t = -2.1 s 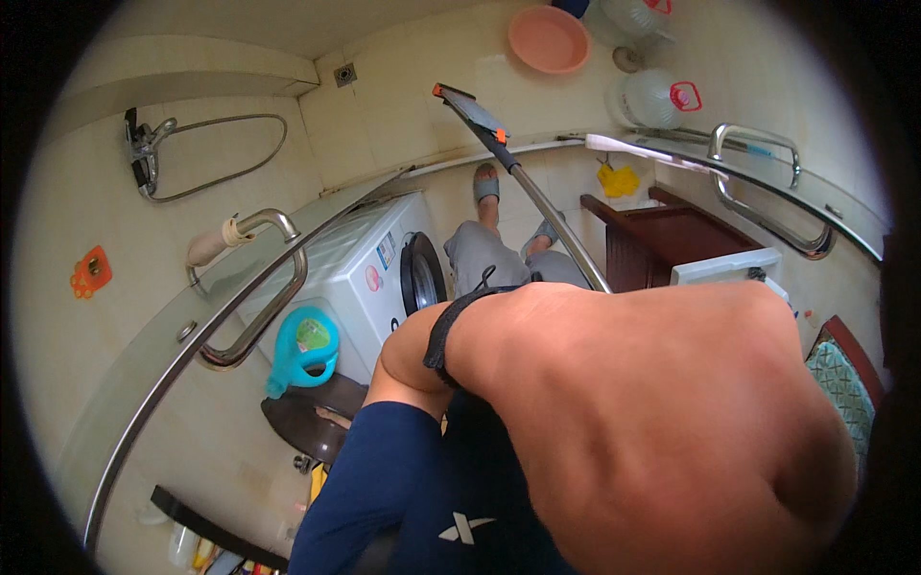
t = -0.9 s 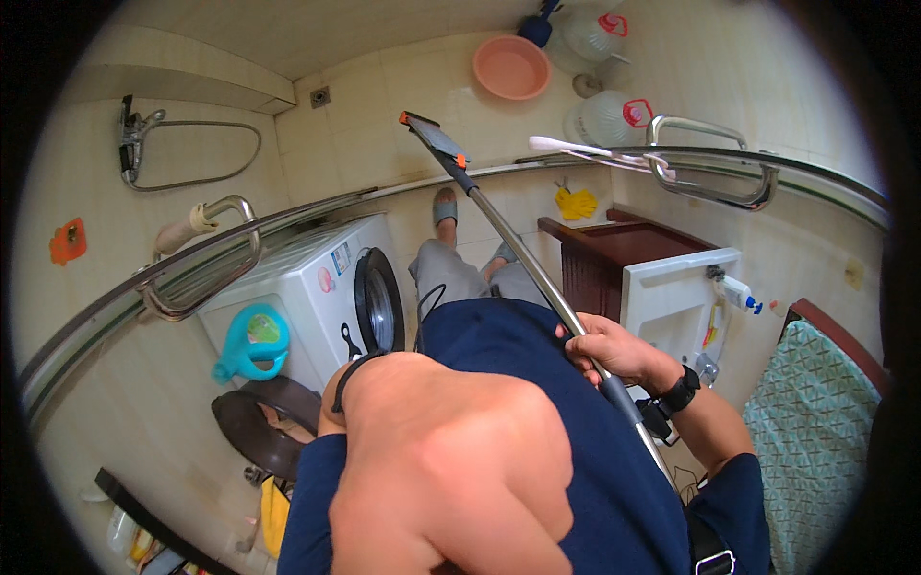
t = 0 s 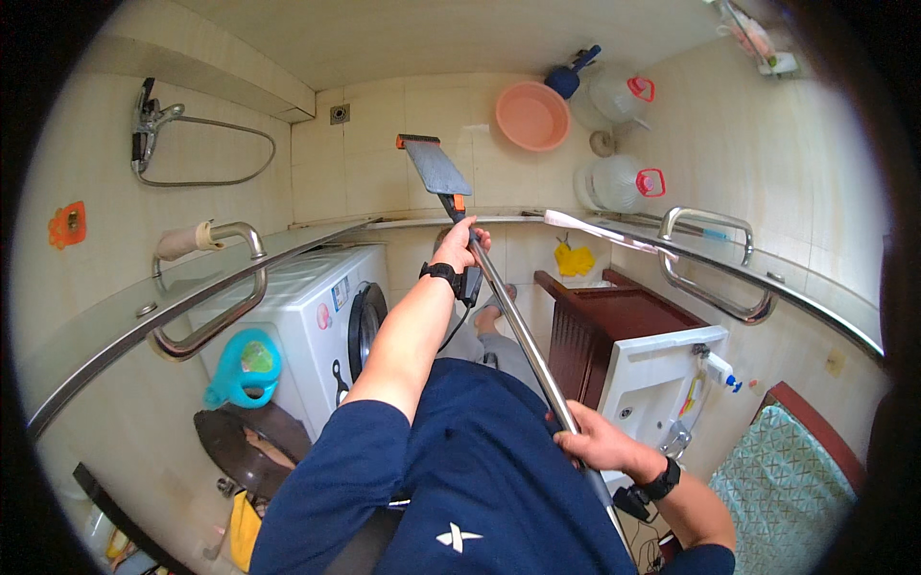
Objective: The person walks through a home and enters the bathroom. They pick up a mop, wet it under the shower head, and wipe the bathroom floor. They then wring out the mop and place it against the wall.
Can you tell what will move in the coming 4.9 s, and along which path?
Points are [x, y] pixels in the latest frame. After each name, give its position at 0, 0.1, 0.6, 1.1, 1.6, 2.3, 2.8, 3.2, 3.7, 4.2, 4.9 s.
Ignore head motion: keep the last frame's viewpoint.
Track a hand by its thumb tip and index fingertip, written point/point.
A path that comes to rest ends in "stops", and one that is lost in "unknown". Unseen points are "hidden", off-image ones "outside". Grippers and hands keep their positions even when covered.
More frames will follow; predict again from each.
gray and orange flat mop with steel handle: [518, 328] [521, 325] [523, 316] [530, 314] [527, 297] [530, 306] [516, 320] [506, 341] [502, 349] [503, 336] [507, 318]
left hand: [473, 218]/[476, 227] [480, 224]/[480, 229] [476, 209]/[477, 216] [510, 250]/[510, 254] [528, 272]/[529, 278] [512, 251]/[513, 256] [458, 199]/[456, 202] [444, 208]/[445, 209] [441, 217]/[439, 218] [455, 227]/[454, 230] [484, 262]/[484, 266]
right hand: [556, 440]/[550, 422] [568, 453]/[563, 428] [600, 515]/[596, 483] [573, 410]/[561, 423] [561, 369]/[553, 379] [572, 426]/[569, 417] [599, 522]/[595, 512] [586, 535]/[580, 523] [585, 529]/[580, 518] [577, 510]/[573, 499] [558, 439]/[553, 431]

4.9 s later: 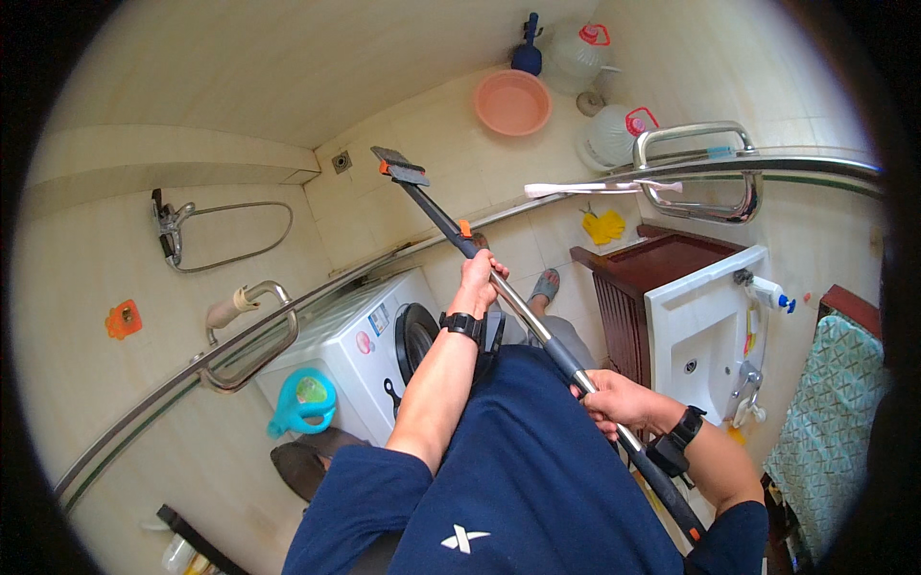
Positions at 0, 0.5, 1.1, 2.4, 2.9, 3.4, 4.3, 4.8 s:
gray and orange flat mop with steel handle: [515, 299] [514, 290] [510, 265] [532, 278] [538, 326] [511, 326] [547, 301] [532, 301]
left hand: [490, 254]/[491, 258] [508, 262]/[508, 266] [507, 238]/[505, 240] [475, 185]/[471, 190] [443, 180]/[439, 184] [416, 186]/[413, 190] [441, 200]/[438, 205] [433, 201]/[432, 213]
right hand: [584, 406]/[577, 398] [565, 375]/[560, 370] [551, 317]/[552, 325] [665, 501]/[641, 432] [677, 572]/[662, 503] outside/[669, 516] [764, 541]/[765, 517] outside/[774, 553]

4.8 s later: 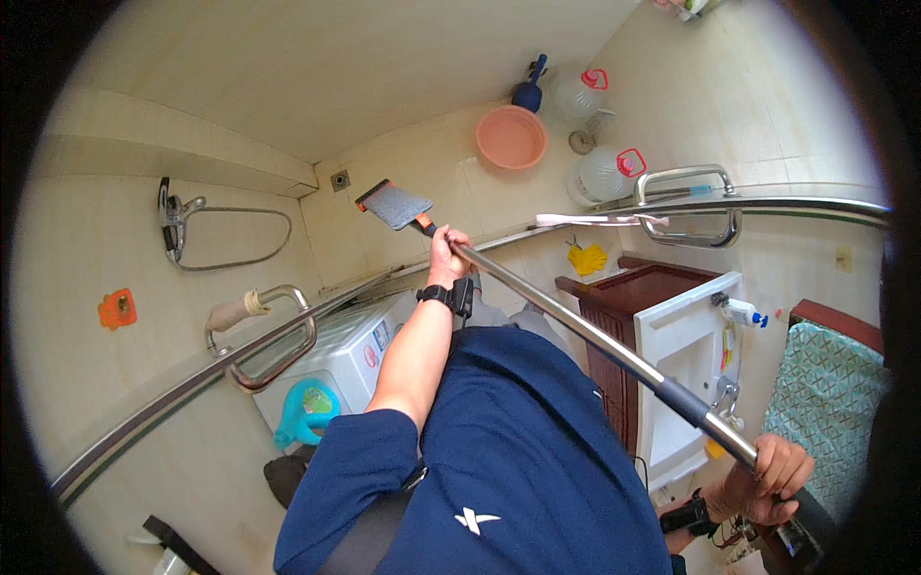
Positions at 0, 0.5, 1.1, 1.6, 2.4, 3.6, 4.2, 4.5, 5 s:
gray and orange flat mop with steel handle: [558, 310] [571, 295] [660, 313] [702, 315] [763, 268] [767, 243] [758, 231] [760, 233] [753, 237]
left hand: [446, 224]/[445, 234] [472, 231]/[481, 233] [446, 261]/[451, 267] [413, 295]/[417, 300] [411, 347]/[417, 352] [423, 348]/[425, 352] [427, 344]/[428, 347] stops
right hand: [787, 508]/[784, 491] [807, 480]/[794, 467] unknown

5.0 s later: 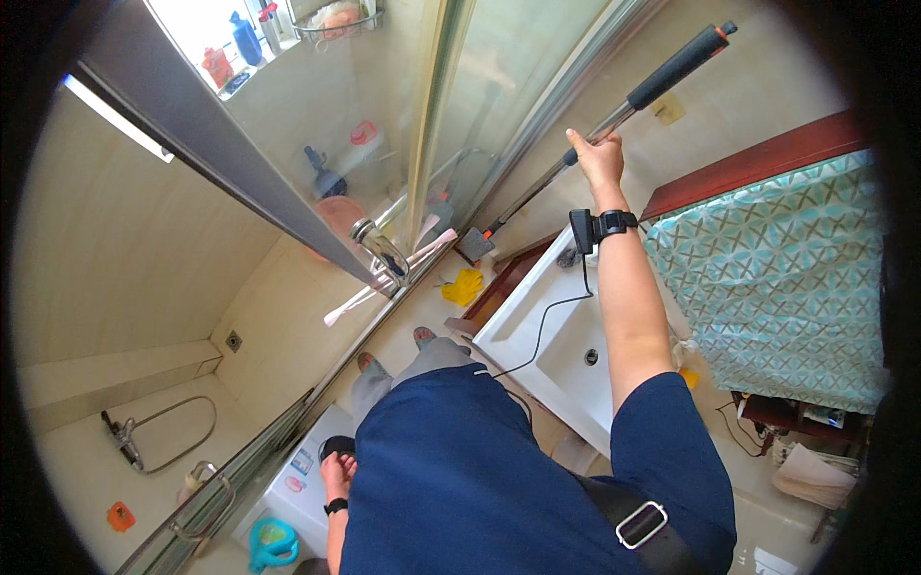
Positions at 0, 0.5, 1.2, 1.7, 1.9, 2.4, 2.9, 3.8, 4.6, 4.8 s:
gray and orange flat mop with steel handle: [550, 177] [548, 188] [549, 189] [552, 170] [552, 165] [545, 159] [516, 181] stops
left hand: [333, 451]/[337, 453] [332, 450]/[336, 451] [337, 450]/[340, 452] [337, 453]/[341, 454] [339, 451]/[342, 453] [338, 450]/[340, 451] [347, 452]/[350, 452] [335, 483]/[334, 481] [485, 481]/[485, 473] [482, 484]/[484, 476]
right hand: [568, 133]/[599, 137] [563, 153]/[587, 146] [561, 163]/[576, 160] [568, 136]/[579, 141] [564, 131]/[580, 138] [559, 141]/[586, 142] [562, 168]/[570, 180] [305, 432]/[313, 434] [208, 531]/[199, 530] [204, 525]/[195, 527]

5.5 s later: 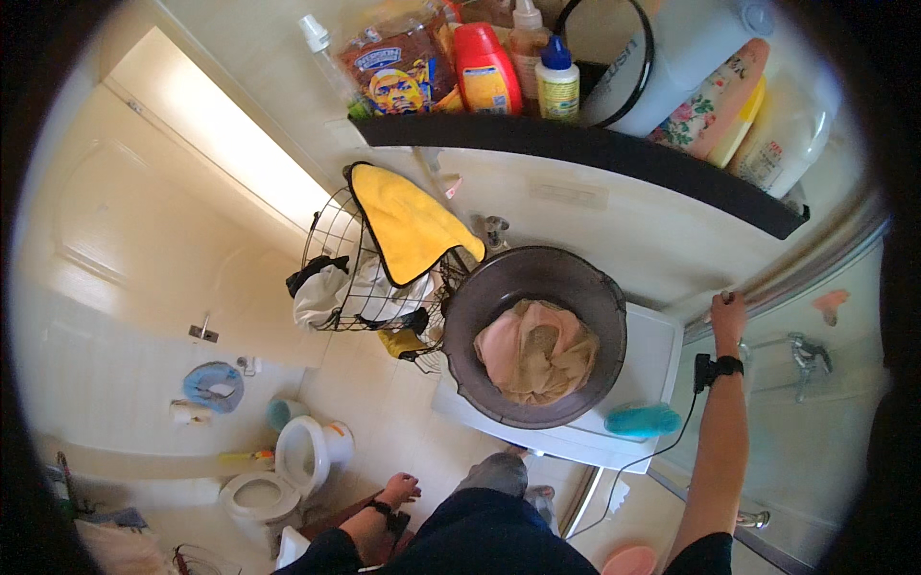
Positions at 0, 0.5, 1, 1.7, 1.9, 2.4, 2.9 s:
beige long-handled floor squeegee: [701, 325] [652, 474] [600, 537] outside outside [601, 561] [623, 568]
left hand: [417, 480]/[417, 482] [443, 471]/[444, 474] [440, 467]/[440, 464] [465, 479]/[463, 479] [478, 471]/[474, 473] [483, 442]/[474, 441] [489, 432]/[476, 432]
right hand: [721, 296]/[727, 296] [678, 491]/[680, 492] outside outside outside [555, 566]/[549, 569] outside

